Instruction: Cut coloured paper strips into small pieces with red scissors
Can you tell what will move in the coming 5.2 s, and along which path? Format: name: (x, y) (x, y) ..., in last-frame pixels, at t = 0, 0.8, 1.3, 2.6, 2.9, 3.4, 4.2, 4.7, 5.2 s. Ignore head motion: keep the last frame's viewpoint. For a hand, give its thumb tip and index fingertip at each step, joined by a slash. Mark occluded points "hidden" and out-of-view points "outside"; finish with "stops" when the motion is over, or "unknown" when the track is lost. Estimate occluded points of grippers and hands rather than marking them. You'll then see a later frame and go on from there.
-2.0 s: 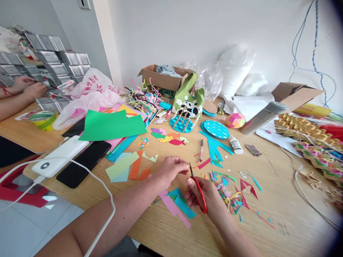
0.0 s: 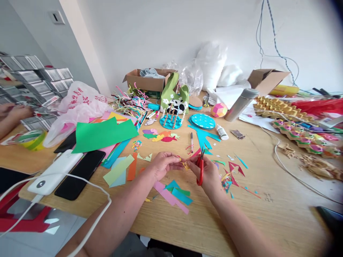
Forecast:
red scissors: (201, 166) (250, 172) (237, 193) (211, 207) (207, 209) (203, 207) (188, 204) (231, 193) (231, 191)
left hand: (180, 160)/(181, 160) (169, 162)/(170, 165) (165, 152)/(167, 151) (154, 203)/(156, 197) (154, 192)/(157, 196) (156, 193)/(159, 195) (165, 196)/(167, 197) (162, 163)/(172, 156) (161, 167)/(169, 163)
right hand: (186, 161)/(192, 162) (228, 164)/(232, 166) (230, 186)/(229, 181) (204, 200)/(204, 197) (200, 202)/(199, 198) (190, 200)/(194, 194) (179, 193)/(182, 200) (223, 185)/(231, 194) (226, 185)/(231, 189)

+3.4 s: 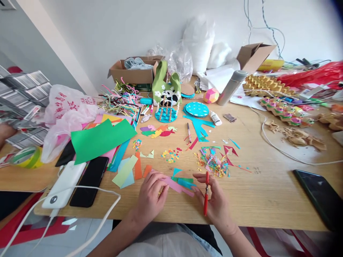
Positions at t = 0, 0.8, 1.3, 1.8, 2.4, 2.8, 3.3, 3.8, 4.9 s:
red scissors: (206, 191) (194, 191) (228, 174) (227, 172) (195, 196) (198, 193) (196, 189) (192, 172) hidden
green paper strip: (185, 180) (185, 180) (185, 180) (185, 180) (185, 180) (185, 180) (181, 178) (172, 157) (170, 144)
left hand: (165, 187)/(168, 189) (173, 189)/(175, 189) (164, 158)/(173, 150) (164, 163)/(172, 157) (164, 189)/(168, 185) (165, 195)/(170, 187) (178, 202)/(182, 193) (183, 161)/(182, 165) (179, 147)/(178, 149)
right hand: (195, 187)/(198, 182) (185, 183)/(188, 188) (221, 168)/(228, 175) (223, 167)/(227, 170) (196, 195)/(194, 199) (198, 191)/(194, 194) (198, 187)/(197, 191) (188, 167)/(190, 169) unknown

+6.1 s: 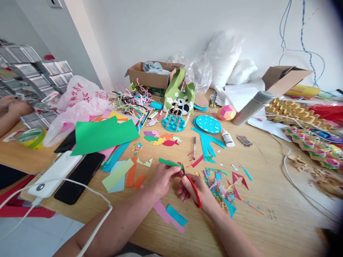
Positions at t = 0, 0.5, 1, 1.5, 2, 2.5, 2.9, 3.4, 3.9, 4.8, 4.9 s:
green paper strip: (170, 163) (170, 163) (171, 163) (172, 162) (172, 162) (172, 160) (174, 158) (174, 158) (175, 157) (180, 156) (180, 156)

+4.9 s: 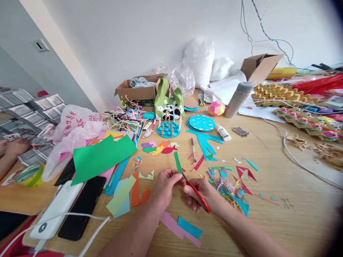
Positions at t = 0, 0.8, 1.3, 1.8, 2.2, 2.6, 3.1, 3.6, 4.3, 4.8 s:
green paper strip: (178, 163) (180, 162) (182, 163) (184, 163) (191, 167) (191, 166) (192, 169) (192, 168) (195, 177) (197, 178)

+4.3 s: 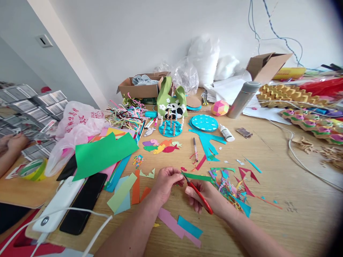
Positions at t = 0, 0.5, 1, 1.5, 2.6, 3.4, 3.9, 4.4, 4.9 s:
right hand: (184, 190)/(190, 197) (183, 190)/(191, 198) (183, 191)/(191, 198) (184, 190)/(191, 199) (189, 195)/(197, 203) (187, 195)/(196, 202) (187, 190)/(194, 199) (188, 190)/(193, 202) (187, 190)/(194, 202)

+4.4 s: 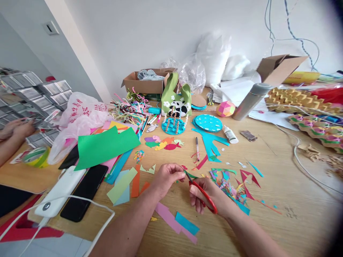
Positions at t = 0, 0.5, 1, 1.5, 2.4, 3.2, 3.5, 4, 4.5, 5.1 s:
green paper strip: (193, 176) (193, 176) (191, 177) (190, 176) (189, 176) (186, 174) (186, 175) (187, 179) (185, 176) (185, 174)

